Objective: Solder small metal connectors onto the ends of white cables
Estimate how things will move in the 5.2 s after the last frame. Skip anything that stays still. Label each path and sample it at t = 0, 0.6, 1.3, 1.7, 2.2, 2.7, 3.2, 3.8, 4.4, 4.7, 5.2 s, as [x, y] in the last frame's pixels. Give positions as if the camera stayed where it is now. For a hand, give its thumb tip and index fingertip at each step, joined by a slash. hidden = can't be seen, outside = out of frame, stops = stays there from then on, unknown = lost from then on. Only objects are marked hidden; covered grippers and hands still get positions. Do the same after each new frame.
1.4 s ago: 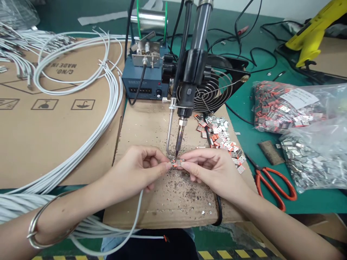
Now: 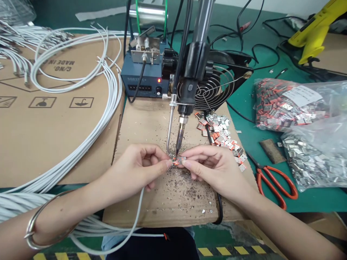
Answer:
white cable: [137, 219] [137, 220] [137, 220] [136, 222] [137, 224] outside outside outside outside outside hidden
small metal and orange USB connector: [179, 162] [179, 161] [178, 163] [177, 166] [178, 166] [189, 199] outside outside outside outside hidden
left hand: [176, 164]/[169, 170] [174, 165]/[169, 172] [175, 166]/[170, 171] [175, 171]/[170, 176] [174, 174]/[172, 177] [179, 207]/[181, 210] outside outside outside outside [57, 165]/[55, 163]
right hand: [180, 164]/[181, 160] [179, 164]/[180, 160] [178, 164]/[177, 160] [178, 167]/[179, 163] [179, 170]/[177, 166] [193, 204]/[191, 200] outside outside outside [235, 251]/[231, 251] [286, 231]/[282, 228]

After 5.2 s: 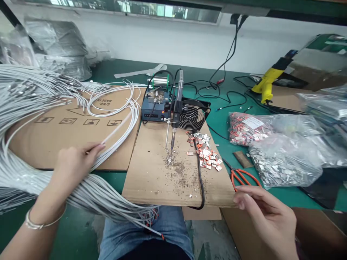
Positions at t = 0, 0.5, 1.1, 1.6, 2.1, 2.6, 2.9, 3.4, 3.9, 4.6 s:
white cable: [111, 134] [151, 135] [117, 231] [120, 233] [117, 231] [116, 233] [149, 246] [111, 232] [141, 248] [142, 249]
left hand: [107, 151]/[105, 151] [147, 167]/[132, 177] [177, 214]/[171, 208] [175, 222]/[171, 230] [170, 218]/[169, 226] [167, 209]/[169, 214] [174, 213]/[165, 223] [171, 220]/[167, 228] [168, 222]/[162, 232] [170, 217]/[165, 235]
right hand: [238, 196]/[235, 194] [228, 195]/[224, 187] [171, 214]/[171, 214] [181, 202]/[190, 212] [170, 213]/[169, 214] [172, 209]/[170, 209] [170, 202]/[168, 211] [167, 218]/[174, 223] [188, 191]/[192, 200] [164, 212]/[173, 222]

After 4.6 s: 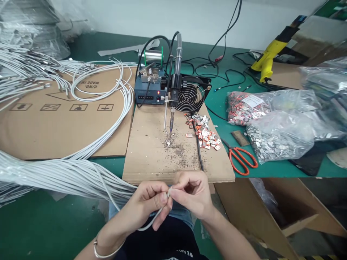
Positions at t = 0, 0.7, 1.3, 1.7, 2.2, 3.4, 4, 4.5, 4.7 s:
white cable: [147, 226] [146, 229] [151, 217] [120, 213] [123, 214] [124, 212] [151, 203] [136, 196] [140, 189]
orange-handled scissors: [237, 156] [237, 156] [237, 156] [241, 159] hidden [242, 156] [246, 161] [249, 165] [249, 165]
left hand: [174, 195]/[169, 212] [176, 200]/[172, 217] [167, 192]/[170, 195] [168, 189]/[170, 185] [172, 191]/[177, 186] [176, 192]/[174, 194] [170, 177]/[163, 180] [163, 162]/[156, 165] [165, 151]/[161, 153]
right hand: [167, 191]/[176, 199] [169, 205]/[177, 210] [226, 158]/[225, 153] [249, 167]/[243, 160] unknown

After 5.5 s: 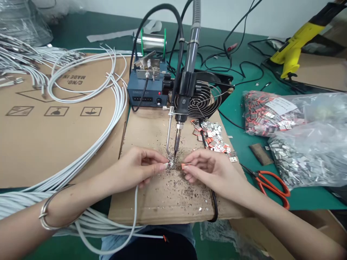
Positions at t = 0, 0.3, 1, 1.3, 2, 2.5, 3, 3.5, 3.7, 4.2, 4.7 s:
white cable: [134, 220] [136, 215] [137, 207] stops
small metal and orange USB connector: [184, 166] [176, 159] stops
left hand: [167, 169]/[169, 170] [167, 164]/[170, 169] [170, 164]/[175, 170] [171, 165]/[175, 171] [171, 166]/[175, 171] [172, 166]/[176, 173] [171, 165]/[173, 173] [171, 166]/[174, 172] [172, 165]/[175, 171] [170, 165]/[169, 170] [172, 165]/[170, 170]
right hand: [181, 170]/[182, 167] [173, 161]/[174, 158] [175, 161]/[175, 158] [176, 162]/[176, 158] [175, 160]/[175, 158] [176, 163]/[176, 160] [176, 162]/[176, 160] [178, 162]/[176, 160] [177, 162]/[175, 160] [176, 162]/[175, 161] [175, 165]/[176, 160]

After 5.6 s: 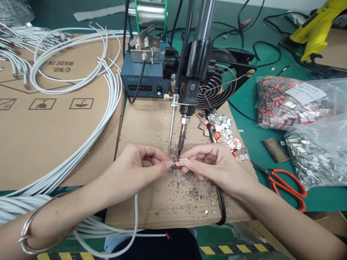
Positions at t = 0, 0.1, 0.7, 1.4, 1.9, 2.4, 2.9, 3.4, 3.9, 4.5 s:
right hand: [180, 165]/[179, 163] [180, 165]/[179, 162] [179, 165]/[179, 164] [181, 166]/[179, 165] [181, 165]/[181, 163] [182, 165]/[181, 164] [182, 166]/[182, 163] [173, 172]/[179, 166] [179, 166]/[181, 163] [176, 170]/[180, 165]

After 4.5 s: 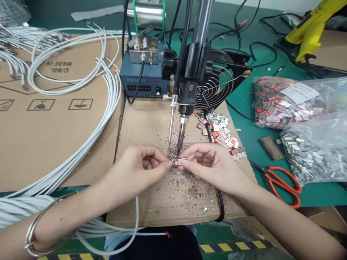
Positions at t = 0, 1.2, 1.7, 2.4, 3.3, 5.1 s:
white cable: [137, 222] [137, 225] [137, 224] [137, 225] [134, 245] hidden
small metal and orange USB connector: [181, 162] [180, 162] [181, 162] [180, 163] [183, 172] hidden
left hand: [174, 166]/[170, 172] [174, 167]/[171, 174] [175, 167]/[174, 172] [173, 166]/[172, 173] [176, 178]/[172, 185] unknown
right hand: [176, 169]/[180, 163] [178, 164]/[179, 163] [179, 165]/[180, 163] [179, 165]/[177, 163] [180, 178]/[179, 176] unknown

